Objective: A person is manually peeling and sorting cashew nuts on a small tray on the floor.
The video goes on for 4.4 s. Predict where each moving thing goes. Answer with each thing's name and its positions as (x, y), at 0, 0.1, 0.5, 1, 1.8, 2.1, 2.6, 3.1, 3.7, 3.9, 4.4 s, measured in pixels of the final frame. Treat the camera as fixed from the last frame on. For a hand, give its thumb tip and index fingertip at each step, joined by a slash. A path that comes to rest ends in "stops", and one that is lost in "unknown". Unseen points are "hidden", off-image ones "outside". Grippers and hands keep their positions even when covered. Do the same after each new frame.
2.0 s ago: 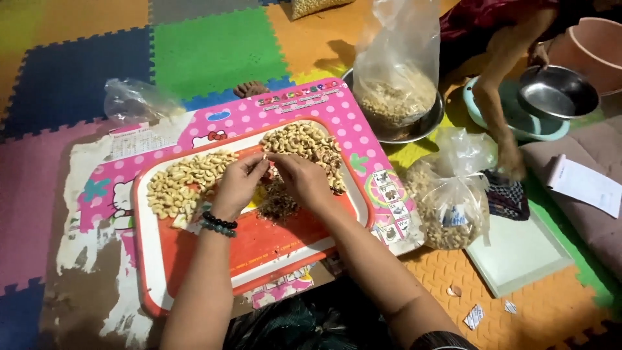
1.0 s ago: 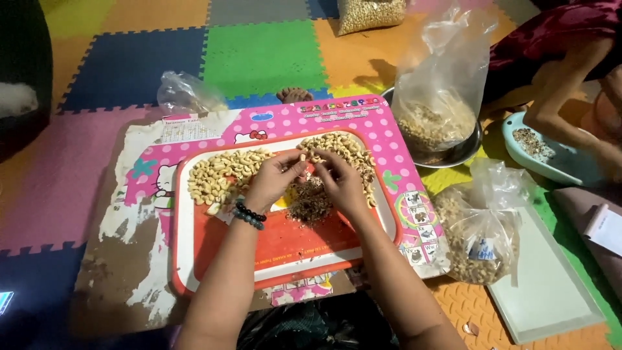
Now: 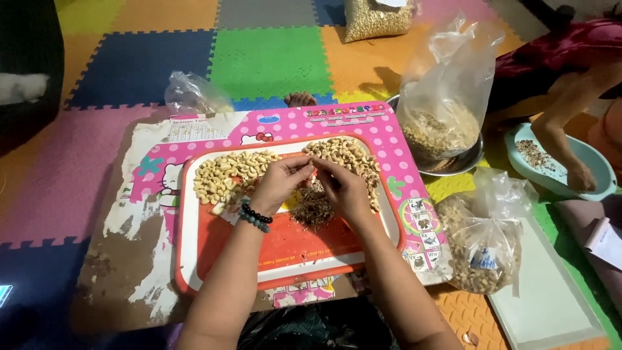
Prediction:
left hand: (312, 166)/(311, 157) (312, 168)/(313, 158) (313, 169)/(311, 157) (311, 170)/(312, 159) (316, 169)/(312, 161) (316, 167)/(312, 159) (316, 163)/(311, 160) (318, 165)/(314, 162) (253, 156)/(254, 152) (266, 161)/(264, 153) (316, 196)/(318, 194)
right hand: (322, 174)/(316, 160) (321, 171)/(315, 159) (322, 171)/(316, 160) (322, 171)/(316, 162) (321, 171)/(317, 158) (323, 169)/(320, 157) (321, 170)/(317, 158) (322, 167)/(318, 159) (372, 163)/(377, 147) (367, 161)/(374, 144) (361, 172)/(366, 151)

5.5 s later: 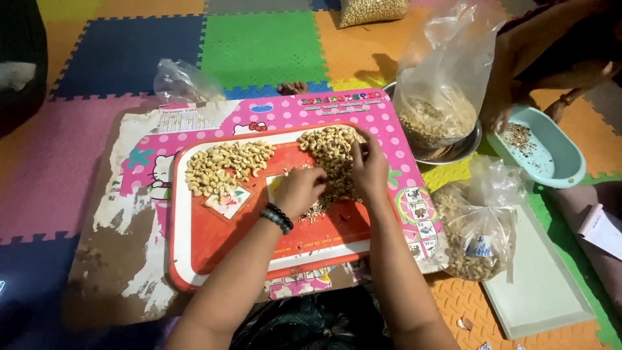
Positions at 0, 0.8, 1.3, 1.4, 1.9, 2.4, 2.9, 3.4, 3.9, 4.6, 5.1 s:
left hand: (321, 188)/(325, 179) (309, 155)/(305, 148) (304, 152)/(304, 146) (304, 152)/(304, 148) (301, 149)/(304, 147) (301, 147)/(303, 148) (301, 147)/(304, 149) (301, 147)/(303, 146) (300, 149)/(302, 143) (301, 151)/(303, 146) (302, 153)/(304, 150)
right hand: (355, 144)/(357, 129) (318, 164)/(315, 149) (316, 167)/(311, 156) (314, 166)/(309, 153) (317, 167)/(311, 155) (317, 170)/(311, 155) (315, 166)/(309, 154) (314, 169)/(309, 155) (315, 165)/(308, 154) (313, 163)/(311, 145) (312, 164)/(311, 147)

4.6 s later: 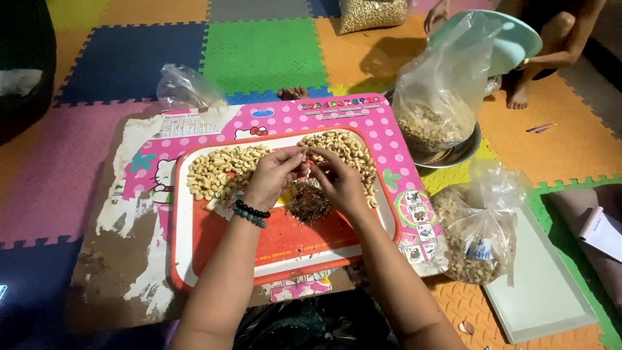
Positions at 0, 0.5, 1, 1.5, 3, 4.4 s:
left hand: (300, 153)/(303, 149) (302, 154)/(304, 152) (302, 157)/(306, 156) (307, 158)/(310, 155) (303, 157)/(305, 157) (314, 162)/(308, 152)

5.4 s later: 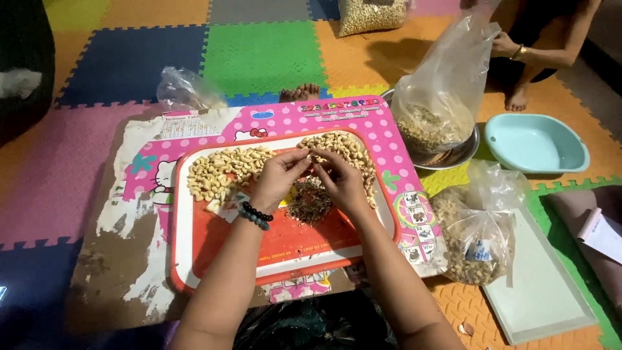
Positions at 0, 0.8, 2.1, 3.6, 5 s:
right hand: (315, 165)/(313, 149) (315, 167)/(310, 150) (317, 163)/(310, 154) (317, 166)/(315, 152) (325, 162)/(337, 132)

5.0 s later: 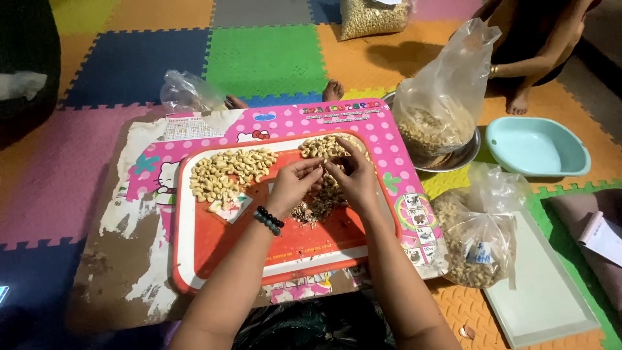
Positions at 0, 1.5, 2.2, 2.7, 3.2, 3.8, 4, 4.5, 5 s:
small thin peeling knife: hidden hidden (340, 167) hidden hidden hidden hidden (345, 206) hidden
right hand: (327, 164)/(340, 135) (318, 169)/(323, 158) (335, 157)/(328, 165) (330, 159)/(328, 170) (317, 168)/(321, 158) (328, 162)/(327, 159) (329, 159)/(326, 161) (332, 159)/(331, 166) (318, 168)/(321, 161)

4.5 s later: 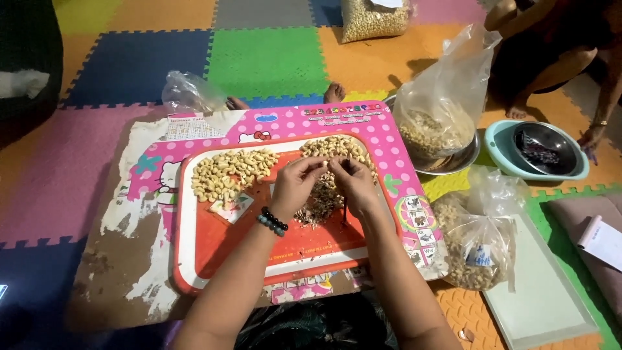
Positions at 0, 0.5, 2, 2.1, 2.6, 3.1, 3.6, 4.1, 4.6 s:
cashew nut: (326, 164) (319, 163) (317, 157) (315, 156) (324, 163) (320, 165) (321, 162) (320, 166) (324, 162)
left hand: (324, 169)/(327, 158) (314, 165)/(319, 155) (313, 161)/(315, 157) (310, 158)/(313, 156) (321, 167)/(320, 160) (311, 164)/(313, 159) (313, 161)/(313, 159) (318, 169)/(317, 160) (319, 169)/(318, 161)
right hand: (332, 160)/(331, 167) (319, 169)/(321, 162) (333, 161)/(327, 155) (333, 161)/(328, 152) (322, 169)/(322, 161) (322, 169)/(324, 156) (330, 167)/(326, 156) (325, 170)/(326, 158) (333, 173)/(327, 159)

